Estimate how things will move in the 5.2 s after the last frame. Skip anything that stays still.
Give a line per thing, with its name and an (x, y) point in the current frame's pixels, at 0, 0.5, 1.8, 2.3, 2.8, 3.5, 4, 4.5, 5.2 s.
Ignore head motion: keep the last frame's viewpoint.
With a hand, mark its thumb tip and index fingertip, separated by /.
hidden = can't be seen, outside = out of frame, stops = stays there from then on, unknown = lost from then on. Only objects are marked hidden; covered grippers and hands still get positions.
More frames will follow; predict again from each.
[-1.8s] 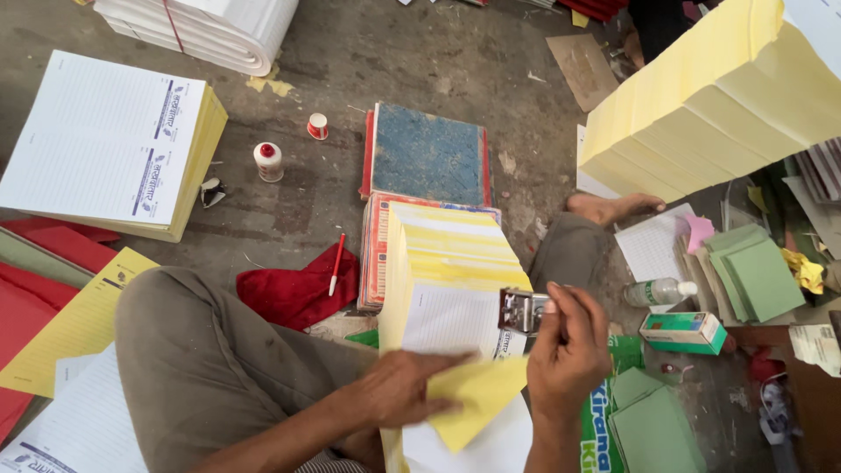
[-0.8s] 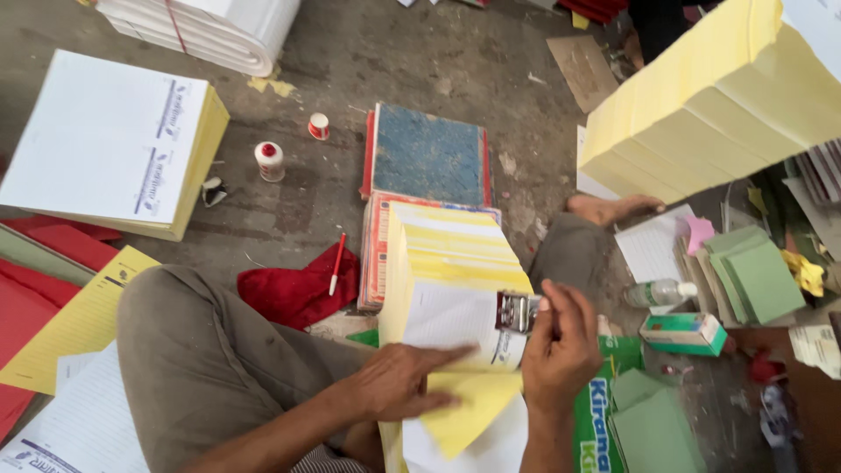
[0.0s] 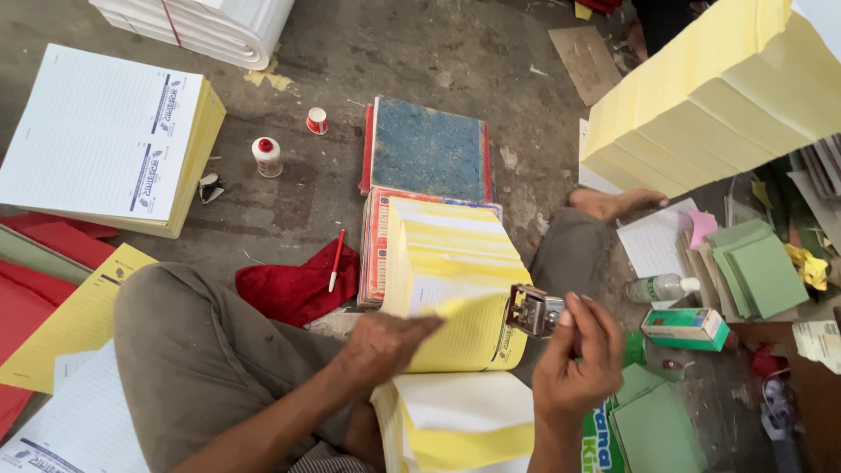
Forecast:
metal numbering stamp: (539, 313) (541, 309) (538, 306) (532, 301) (539, 301) (517, 313) (514, 312) (512, 312) (532, 301)
left hand: (422, 326)/(442, 311) (423, 329)/(444, 315) (431, 405)/(464, 375) (431, 359)/(456, 333) (427, 347)/(454, 330) (432, 323)/(438, 294) (424, 317)/(435, 290) (414, 312)/(436, 289) (423, 356)/(451, 338)
right hand: (565, 315)/(569, 298) (569, 313)/(574, 299) (565, 297)/(572, 282) (562, 304)/(565, 288) (570, 307)/(572, 293) (541, 301)/(541, 282) (538, 299)/(538, 283) (536, 301)/(532, 283) (562, 305)/(563, 291)

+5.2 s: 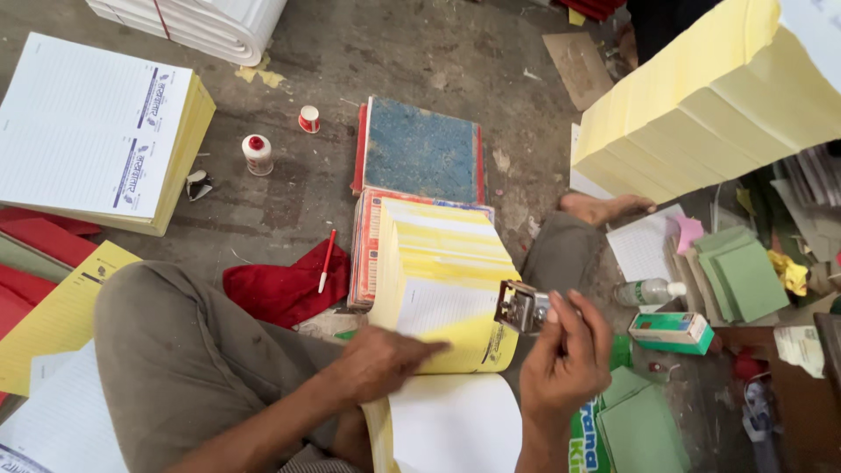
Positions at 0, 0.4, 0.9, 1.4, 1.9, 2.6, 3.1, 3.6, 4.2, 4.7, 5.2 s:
metal numbering stamp: (527, 309) (526, 316) (531, 314) (527, 310) (530, 309) (507, 316) (505, 315) (508, 319) (524, 314) stops
left hand: (417, 362)/(445, 344) (413, 316)/(429, 302) (417, 331)/(439, 314) (414, 338)/(436, 317) (423, 357)/(448, 339) (422, 324)/(430, 291) (419, 315)/(430, 292) (408, 318)/(433, 292) (406, 312)/(427, 296) (413, 322)/(432, 306) (413, 324)/(434, 308)
right hand: (556, 313)/(558, 299) (552, 317)/(554, 300) (557, 316)/(559, 301) (557, 312)/(560, 299) (559, 313)/(560, 299) (531, 306)/(531, 289) (530, 305)/(526, 287) (531, 304)/(528, 287) (549, 312)/(549, 296) (553, 312)/(555, 296) (559, 312)/(557, 300)

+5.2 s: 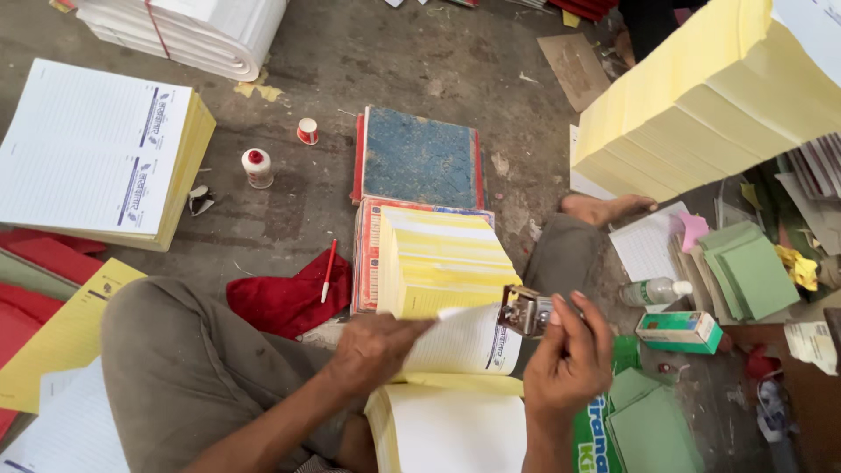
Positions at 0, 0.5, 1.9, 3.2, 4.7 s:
metal numbering stamp: (530, 313) (530, 313) (527, 307) (503, 316) (498, 310)
left hand: (415, 328)/(435, 312) (419, 353)/(444, 335) (406, 317)/(424, 298) (401, 323)/(427, 297) (402, 322)/(424, 299)
right hand: (558, 312)/(556, 299) (557, 313)/(556, 300) (553, 306)/(552, 293) (520, 302)/(515, 286) (517, 299)/(516, 283)

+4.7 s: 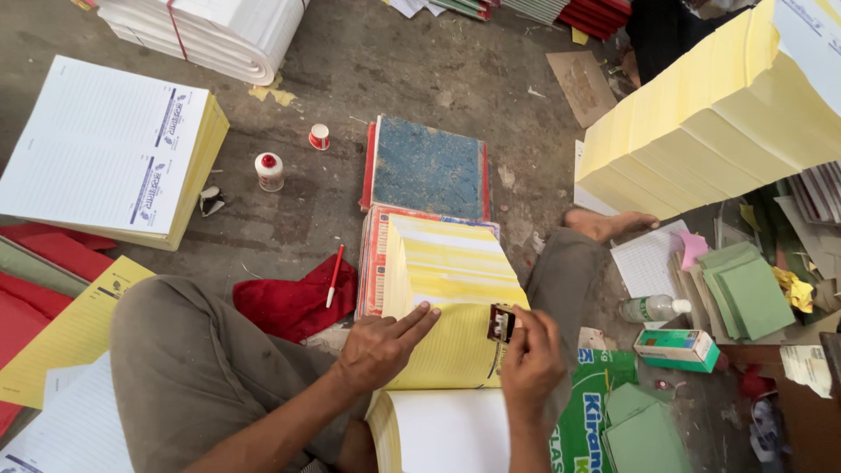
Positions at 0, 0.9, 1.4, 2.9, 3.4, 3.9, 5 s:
metal numbering stamp: (506, 325) (505, 324) (506, 326) (511, 329) (515, 329) (520, 331) (536, 325)
left hand: (408, 332)/(432, 310) (423, 337)/(430, 308) (422, 329)/(430, 303) (412, 335)/(443, 311) (412, 328)/(436, 309) (416, 338)/(440, 314) (434, 385)/(457, 368)
right hand: (525, 314)/(524, 298) (526, 311)/(524, 293) (531, 314)/(526, 296) (531, 319)/(527, 301) (533, 320)/(528, 302) (540, 325)/(537, 309) (566, 329)/(565, 314)

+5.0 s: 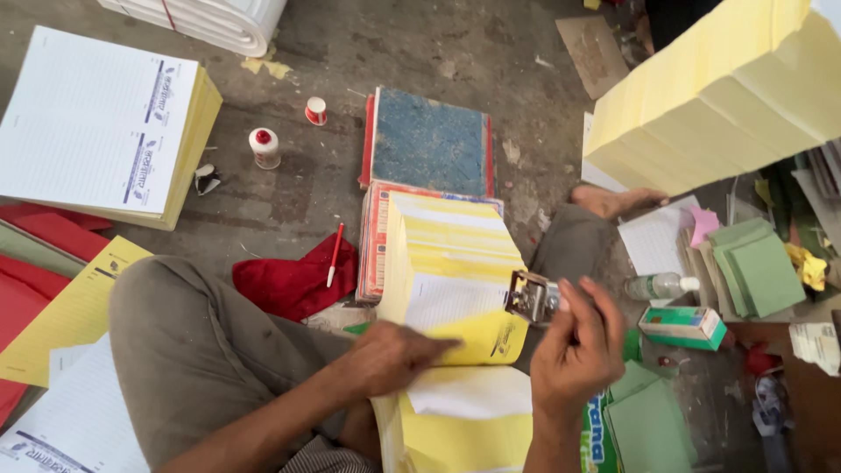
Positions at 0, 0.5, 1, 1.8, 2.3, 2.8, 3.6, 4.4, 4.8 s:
metal numbering stamp: (537, 298) (534, 294) (529, 292) (527, 308) (531, 299) (535, 299) (513, 304) (526, 286) (532, 283)
left hand: (433, 358)/(456, 342) (432, 368)/(455, 345) (433, 387)/(457, 355) (406, 322)/(433, 300) (415, 307)/(431, 289) (424, 322)/(443, 301) (411, 312)/(436, 288) (437, 375)/(458, 331) (436, 371)/(464, 342)
right hand: (569, 302)/(568, 287) (564, 299)/(561, 284) (558, 297)/(556, 281) (551, 306)/(548, 291) (559, 300)/(553, 284) (562, 299)/(559, 284) (535, 292)/(529, 276) (551, 285)/(549, 267) (563, 287)/(560, 272)

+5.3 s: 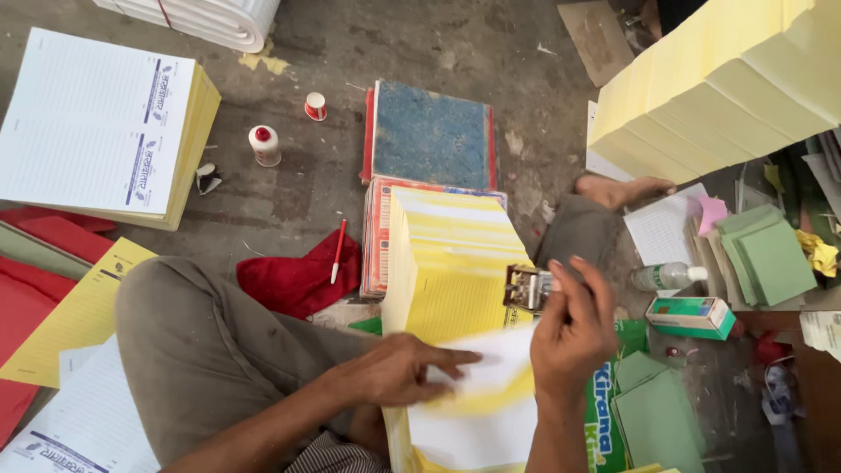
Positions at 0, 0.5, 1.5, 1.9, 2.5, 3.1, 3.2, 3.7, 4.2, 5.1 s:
metal numbering stamp: (534, 290) (531, 296) (527, 309) (535, 295) (522, 312) (524, 315) (538, 307) (540, 307) (536, 300) (534, 301)
left hand: (441, 392)/(473, 359) (444, 383)/(466, 344) (443, 348)/(455, 312) (437, 387)/(470, 352) (435, 323)/(440, 291) (420, 313)/(446, 293) (422, 318)/(441, 298) (424, 318)/(444, 303) (423, 337)/(452, 323) (419, 318)/(438, 299)
right hand: (564, 295)/(560, 279) (561, 301)/(557, 283) (552, 303)/(546, 283) (567, 303)/(564, 289) (541, 303)/(538, 283) (545, 305)/(539, 288) (564, 307)/(562, 291) (571, 305)/(568, 292) (564, 301)/(564, 286) (562, 300)/(559, 283)

